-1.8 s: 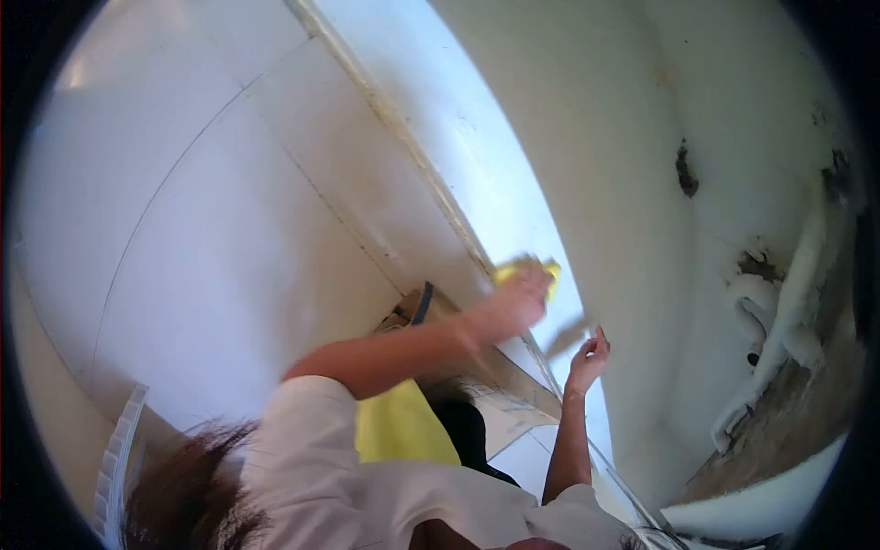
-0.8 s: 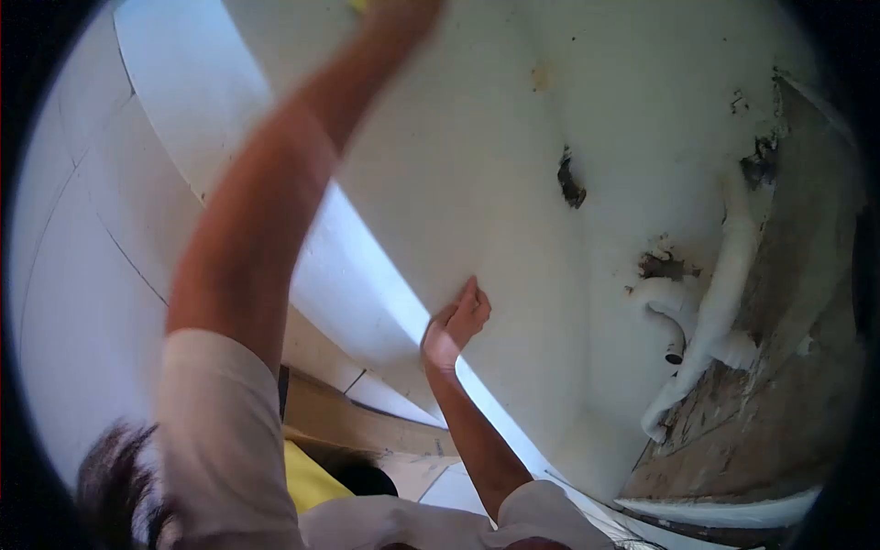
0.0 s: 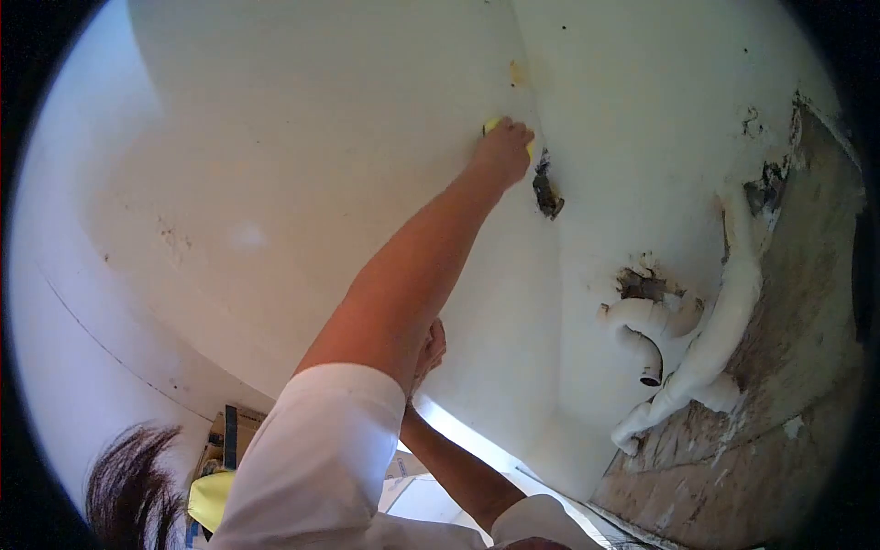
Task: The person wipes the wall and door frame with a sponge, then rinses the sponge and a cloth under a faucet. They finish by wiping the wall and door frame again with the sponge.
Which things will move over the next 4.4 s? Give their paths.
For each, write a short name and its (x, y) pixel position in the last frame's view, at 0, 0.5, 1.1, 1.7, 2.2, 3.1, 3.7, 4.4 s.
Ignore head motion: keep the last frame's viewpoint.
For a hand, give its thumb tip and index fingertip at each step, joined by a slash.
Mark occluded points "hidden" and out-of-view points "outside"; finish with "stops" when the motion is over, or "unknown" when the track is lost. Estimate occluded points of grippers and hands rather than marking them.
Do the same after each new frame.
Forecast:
yellow sponge with green scouring side: (503, 136) (475, 155) (386, 218) (520, 247) outside outside (489, 83) (487, 21)
left hand: (522, 141)/(524, 129) outside (209, 83)/(225, 36) (145, 25)/outside (145, 23)/outside unknown
right hand: (407, 338)/(431, 307) (408, 340)/(429, 311) (424, 323)/(451, 298) (521, 232)/(535, 236) (452, 11)/outside outside (491, 124)/(505, 94) (504, 54)/(506, 66)

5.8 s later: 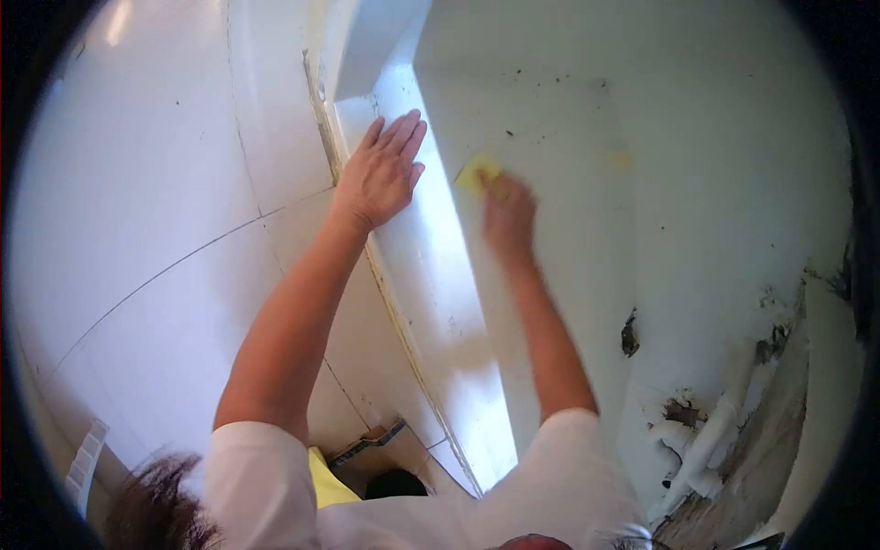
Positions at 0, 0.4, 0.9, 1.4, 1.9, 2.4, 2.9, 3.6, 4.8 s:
yellow sponge with green scouring side: (480, 175) (500, 111) (492, 72) (493, 84) (400, 61) (388, 77) (408, 68) (436, 80) (668, 215)
right hand: (495, 189)/(488, 166) (507, 133)/(501, 108) (505, 89)/(497, 60) (458, 96)/(484, 70) (395, 82)/(391, 68) (400, 86)/(399, 81) (412, 92)/(397, 79) (452, 113)/(430, 90) (663, 219)/(677, 205)

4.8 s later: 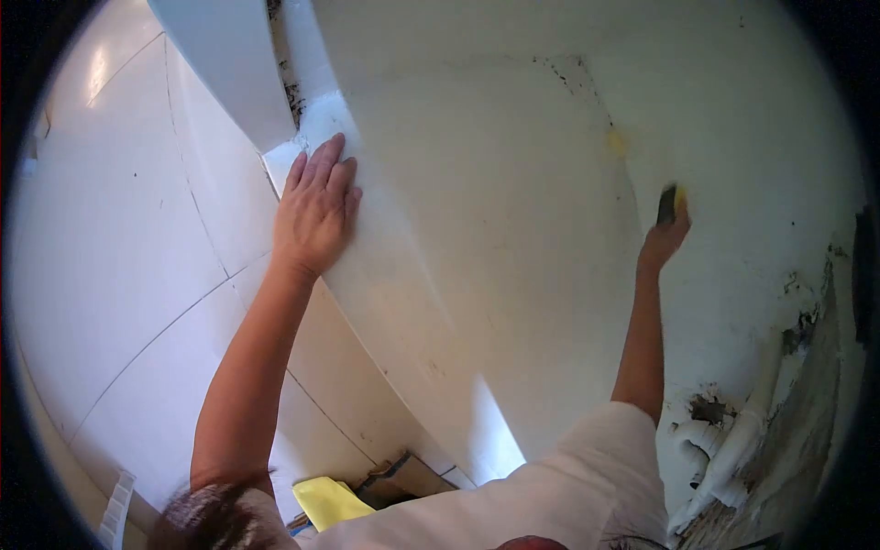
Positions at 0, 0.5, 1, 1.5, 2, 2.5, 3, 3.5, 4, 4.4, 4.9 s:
yellow sponge with green scouring side: (671, 205) (620, 159) (631, 116) (610, 108) (584, 99) hidden hidden hidden (604, 78) (513, 100) (502, 112)
right hand: (666, 210)/(680, 191) (604, 146)/(610, 156) (610, 111)/(617, 109) (603, 90)/(608, 78) (593, 79)/(593, 74) unknown

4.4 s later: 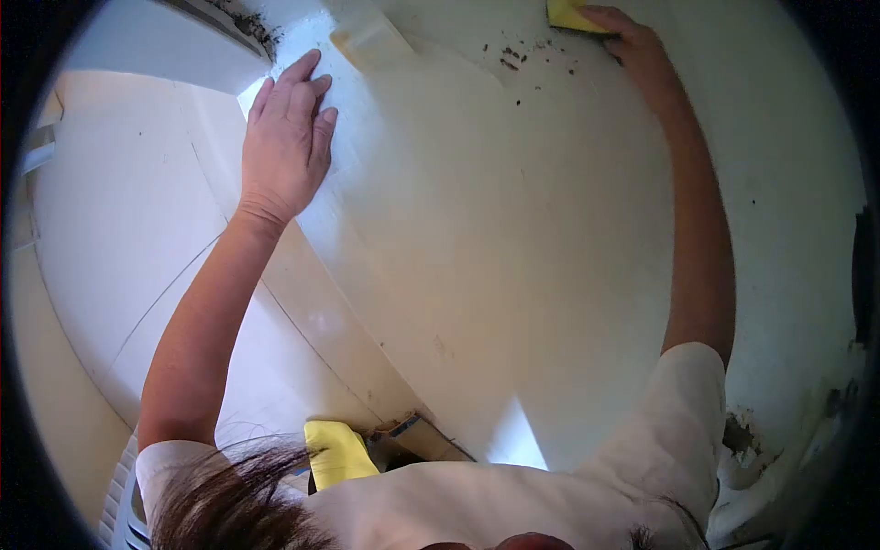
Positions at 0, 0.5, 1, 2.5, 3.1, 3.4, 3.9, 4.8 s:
yellow sponge with green scouring side: (577, 16) (562, 30) outside (547, 169) (551, 155) (392, 191) (466, 187) (523, 136)
small translucent plastic cup: (370, 44) (370, 44) (370, 44) hidden (329, 330) (310, 330) stops
thin stick with bits of debris: (507, 59) (507, 59) (507, 59) (507, 59) (507, 59) (406, 202) (304, 308) (225, 441)
left hand: (326, 107)/(324, 81) (331, 104)/(330, 78) (319, 106)/(314, 80) (385, 122)/(382, 46) (314, 320)/(306, 289) (279, 282)/(289, 239) (275, 293)/(268, 275) (215, 415)/(213, 408)
right hand: (619, 23)/(604, 8) (597, 51)/(586, 26) outside (556, 193)/(555, 140) (543, 181)/(563, 137) (408, 222)/(410, 178) (466, 215)/(480, 166) (487, 141)/(506, 137)

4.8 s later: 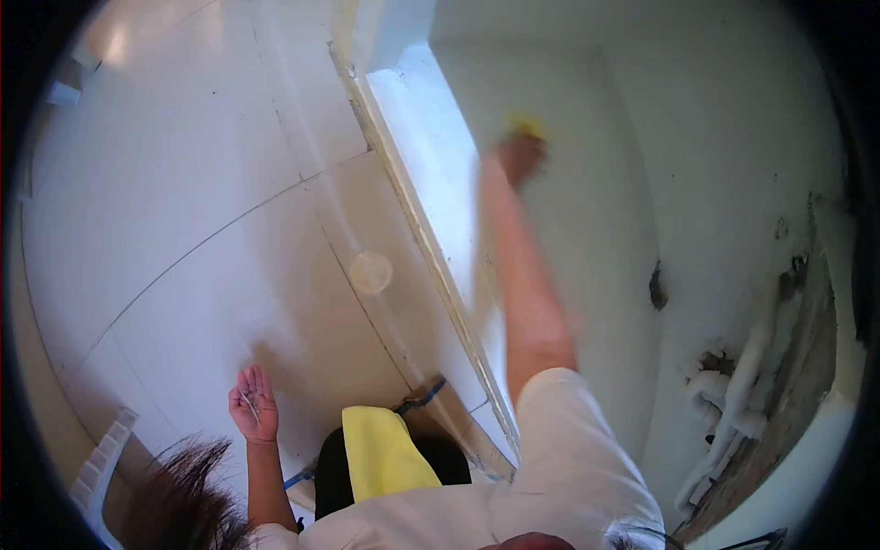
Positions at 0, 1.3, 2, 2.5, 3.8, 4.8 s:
yellow sponge with green scouring side: (525, 132) (547, 45) (324, 136) (431, 321) (647, 212) (635, 163)
thin stick with bits of debris: (252, 406) (293, 261) (294, 259) (272, 378) (306, 264) (311, 261)
left hand: (237, 383)/(240, 369) (293, 232)/(308, 234) (297, 237)/(307, 239) (272, 347)/(275, 360) (314, 234)/(315, 245) (318, 232)/(316, 245)
right hand: (506, 135)/(515, 134) (547, 51)/(557, 43) (347, 150)/(343, 129) (442, 318)/(437, 300) (634, 206)/(640, 212) (632, 173)/(634, 161)

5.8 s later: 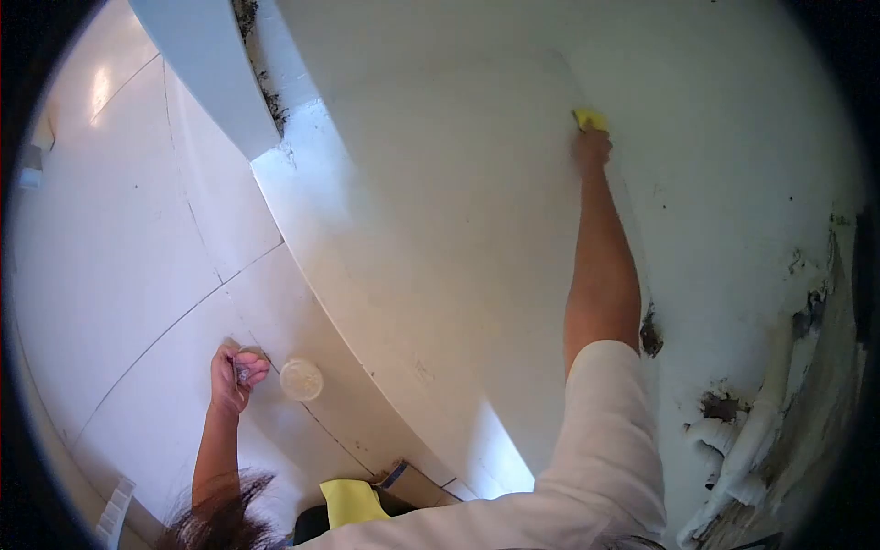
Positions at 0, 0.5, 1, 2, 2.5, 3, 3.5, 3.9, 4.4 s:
yellow sponge with green scouring side: (590, 122) (552, 96) (275, 170) (428, 367) (262, 398) (328, 405) (336, 436) (446, 545) outside
small translucent plastic cup: (301, 379) (301, 379) (301, 379) (301, 379) (301, 377) (300, 374) (307, 399) (401, 528) outside
thin stick with bits of debris: (236, 371) (238, 372) (240, 372) (225, 494) outside outside outside outside outside
left hand: (232, 344)/(241, 355) (233, 343)/(239, 357) (235, 343)/(249, 355) (216, 471)/(222, 484) (220, 543)/outside outside outside outside outside
right hand: (573, 127)/(582, 118) (550, 120)/(550, 113) (307, 183)/(303, 164) (401, 368)/(430, 355) (260, 381)/(258, 375) (311, 371)/(304, 385) (330, 398)/(331, 404) (438, 526)/(433, 523) outside

